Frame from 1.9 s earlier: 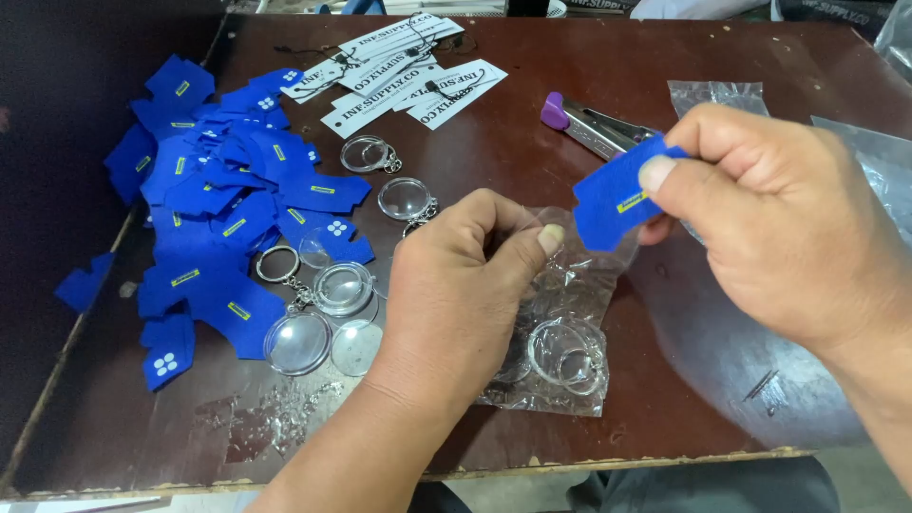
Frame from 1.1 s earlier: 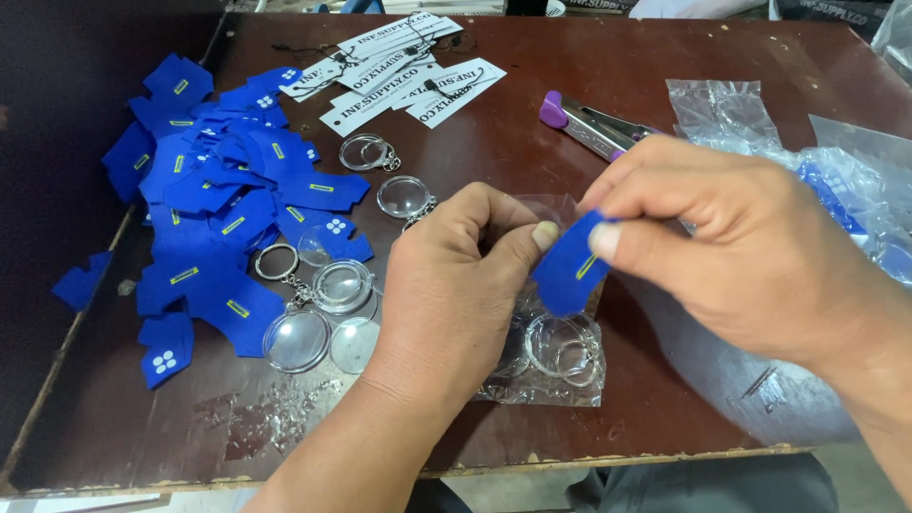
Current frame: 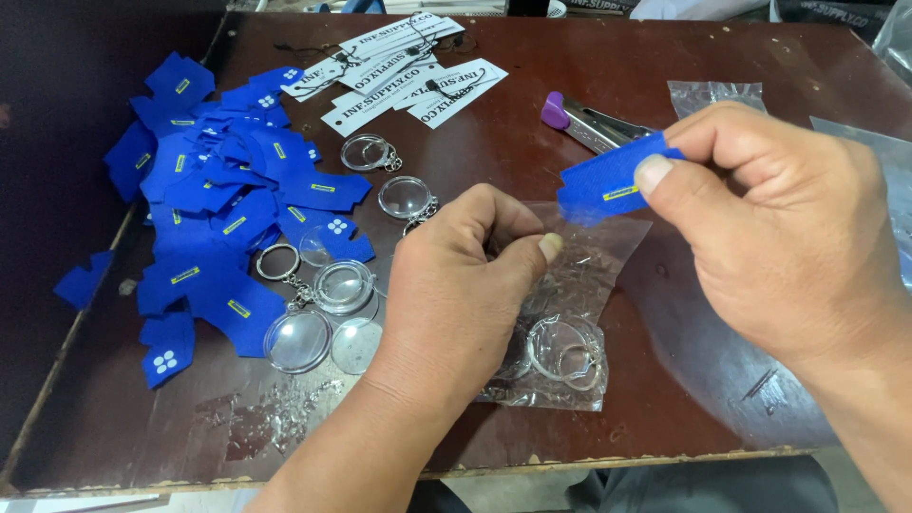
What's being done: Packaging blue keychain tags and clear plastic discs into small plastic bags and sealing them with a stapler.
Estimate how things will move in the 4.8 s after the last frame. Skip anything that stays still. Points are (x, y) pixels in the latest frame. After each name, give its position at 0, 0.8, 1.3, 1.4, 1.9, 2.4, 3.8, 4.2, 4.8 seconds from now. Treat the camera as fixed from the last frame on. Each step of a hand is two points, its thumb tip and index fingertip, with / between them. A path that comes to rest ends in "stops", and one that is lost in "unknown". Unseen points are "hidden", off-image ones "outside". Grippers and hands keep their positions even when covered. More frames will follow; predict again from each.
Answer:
blue fabric tags with yellow label: (616, 180) (590, 219) (577, 226) (571, 227) (588, 220) (644, 158) (597, 189) (604, 183) (607, 169)
left hand: (548, 246)/(537, 256) (551, 250)/(535, 256) (548, 243)/(544, 248) (541, 235)/(546, 242) (538, 235)/(539, 247) (541, 241)/(539, 251) (540, 235)/(545, 242) (543, 245)/(540, 246) (543, 239)/(551, 234)
right hand: (655, 164)/(649, 182) (624, 200)/(625, 219) (599, 221)/(594, 235) (597, 219)/(573, 210) (605, 213)/(592, 214) (657, 150)/(683, 133) (617, 197)/(614, 181) (624, 201)/(616, 181) (632, 184)/(628, 143)

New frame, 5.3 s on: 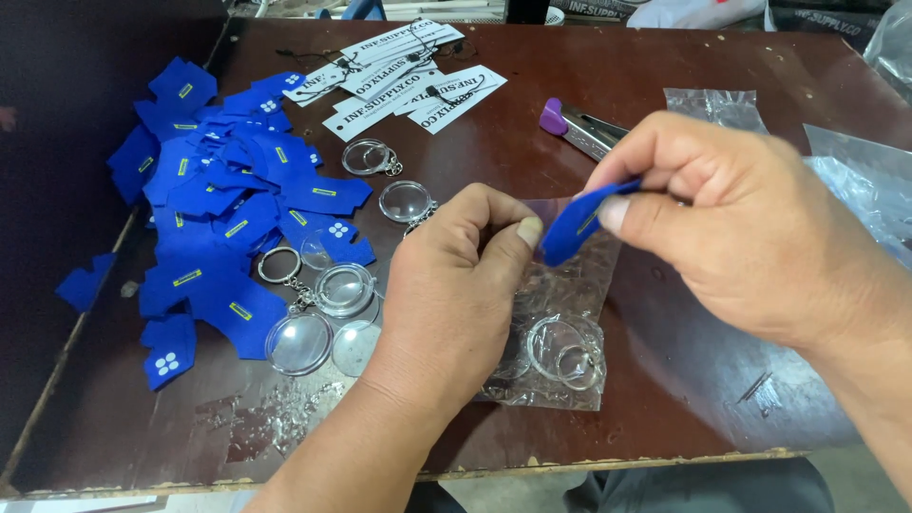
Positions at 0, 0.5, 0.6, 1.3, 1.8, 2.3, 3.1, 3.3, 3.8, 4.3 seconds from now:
blue fabric tags with yellow label: (580, 221) (620, 169) (620, 166) (631, 165) (639, 191) (600, 215) (589, 183) (639, 154) (628, 153) (596, 178)
left hand: (528, 229)/(536, 250) (535, 232)/(533, 249) (536, 231)/(533, 250) (550, 242)/(525, 250) (547, 239)/(526, 247) (541, 233)/(520, 253) (531, 234)/(526, 244) (531, 232)/(528, 246) (537, 236)/(524, 249) (540, 241)/(521, 244)
right hand: (605, 209)/(590, 200) (643, 166)/(649, 136) (642, 160)/(657, 128) (648, 162)/(671, 128) (661, 175)/(669, 159) (622, 223)/(602, 218) (626, 169)/(608, 178) (669, 118)/(672, 104) (651, 139)/(671, 97) (622, 160)/(637, 138)

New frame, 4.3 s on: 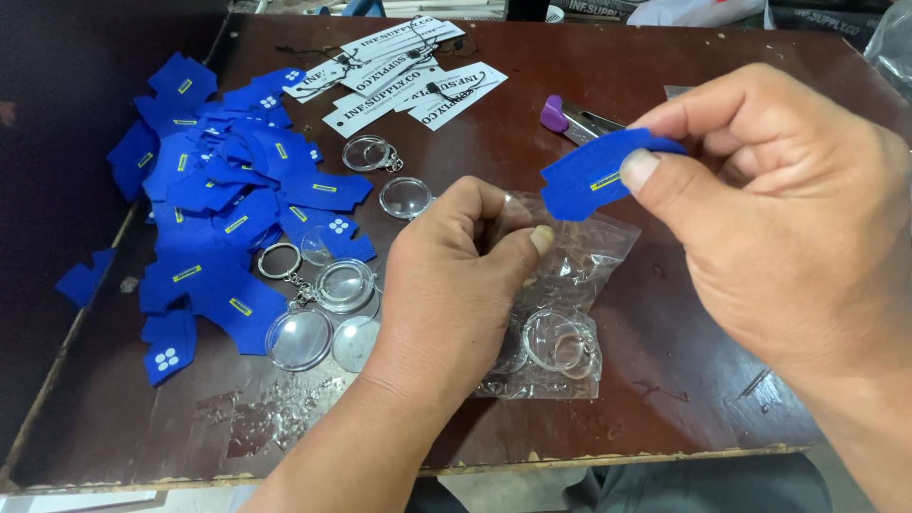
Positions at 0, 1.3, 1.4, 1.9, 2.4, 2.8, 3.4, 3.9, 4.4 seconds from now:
blue fabric tags with yellow label: (598, 174) (613, 183) (610, 185) (613, 165) (596, 188) (588, 199) (566, 221) (586, 206) (621, 130)
small clear plastic bag containing a keychain: (554, 299) (555, 296) (554, 296) (554, 296) (554, 295) (551, 295) (548, 282) (556, 262) (562, 273)
left hand: (541, 237)/(522, 240) (538, 234)/(524, 240) (539, 234)/(521, 244) (547, 242)/(524, 236) (542, 238)/(528, 236) (528, 213)/(529, 235) (493, 170)/(519, 229) (534, 205)/(546, 222) (525, 210)/(532, 233)
right hand: (624, 155)/(639, 134) (651, 148)/(655, 145) (648, 156)/(650, 154) (650, 143)/(655, 124) (634, 175)/(639, 168) (625, 179)/(607, 170) (578, 194)/(568, 188) (595, 180)/(591, 170) (650, 107)/(668, 91)

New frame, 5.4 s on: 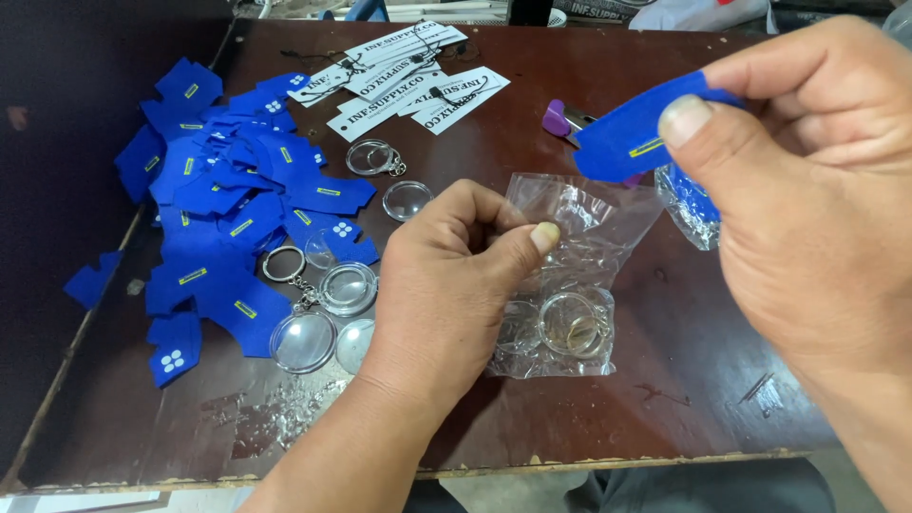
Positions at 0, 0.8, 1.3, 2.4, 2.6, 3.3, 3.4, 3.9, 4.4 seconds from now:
blue fabric tags with yellow label: (641, 131) (620, 164) (590, 160) (663, 156) (656, 138) (643, 123) (640, 131) (626, 158) (643, 153)
right hand: (672, 109)/(715, 77) (645, 147)/(662, 132) (625, 139)/(601, 144) (680, 101)/(672, 71) (684, 85)/(701, 58) (677, 79)/(705, 35) (675, 89)/(702, 45) (644, 119)/(663, 93) (674, 114)/(684, 78)

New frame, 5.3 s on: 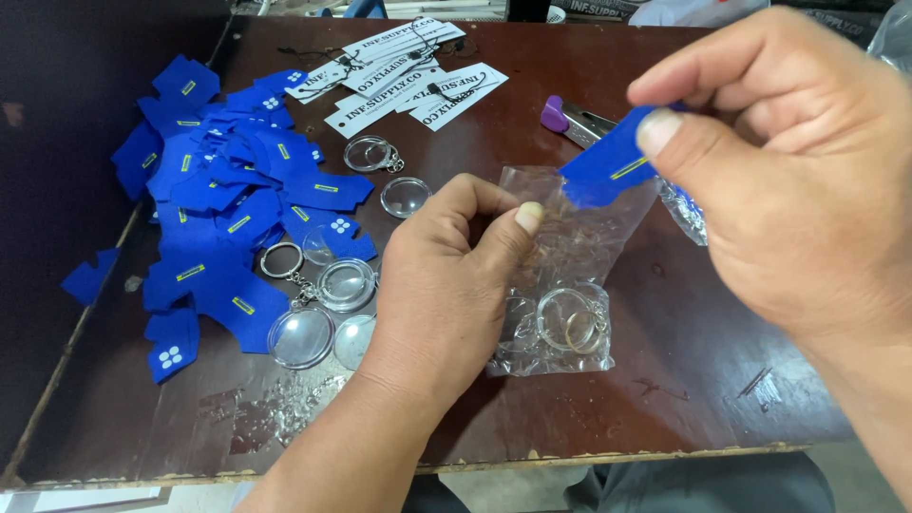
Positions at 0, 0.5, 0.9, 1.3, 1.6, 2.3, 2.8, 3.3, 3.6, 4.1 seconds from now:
blue fabric tags with yellow label: (613, 160) (586, 174) (576, 208) (572, 199) (553, 219) (558, 203) (556, 159) (571, 193) (564, 199) (592, 179)
small clear plastic bag containing a keychain: (561, 272) (552, 278) (547, 279) (547, 276) (548, 273) (560, 249) (556, 198) (573, 230) (563, 225) (580, 201)
left hand: (532, 210)/(524, 235) (519, 209)/(531, 228) (508, 209)/(520, 227) (506, 199)/(518, 217) (503, 198)/(517, 209) (522, 202)/(515, 188) (514, 202)/(508, 198) (545, 242)/(536, 203) (532, 229)/(529, 197) (520, 237)/(530, 143)
right hand: (638, 118)/(644, 86) (612, 140)/(593, 119) (591, 167)/(562, 155) (578, 195)/(581, 141) (581, 198)/(546, 178) (589, 172)/(574, 162) (635, 136)/(628, 124) (613, 187)/(643, 152) (589, 223)/(582, 205) (617, 151)/(605, 177)

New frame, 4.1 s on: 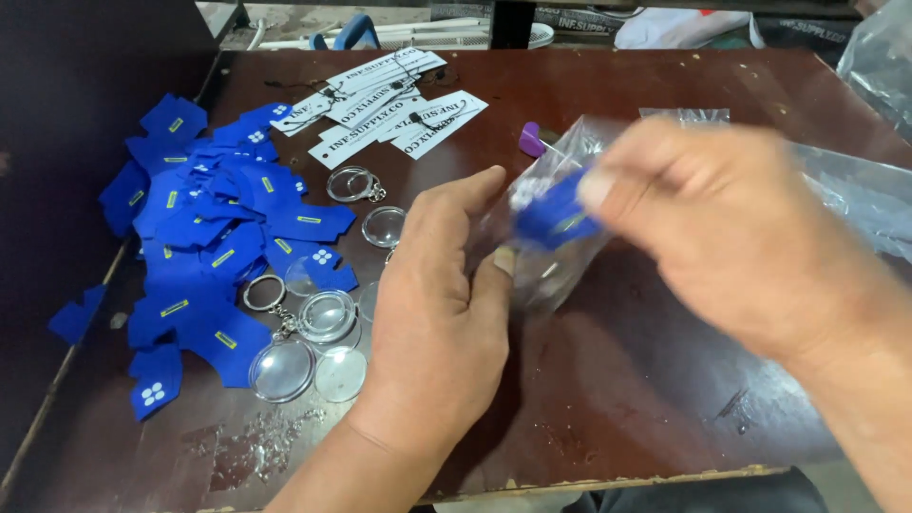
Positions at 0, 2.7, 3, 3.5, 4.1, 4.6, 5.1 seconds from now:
blue fabric tags with yellow label: (559, 209) (555, 173) (560, 196) (558, 184) (545, 170) (521, 180) (511, 223)
small clear plastic bag containing a keychain: (549, 231) (533, 209) (533, 238) (546, 238) (527, 235) (518, 246) (523, 251)
right hand: (581, 183)/(571, 207) (570, 171)/(581, 155) (543, 208)/(554, 190) (550, 205)/(572, 128) (598, 156)/(576, 112) (567, 192)/(570, 154) (544, 182)/(560, 179)

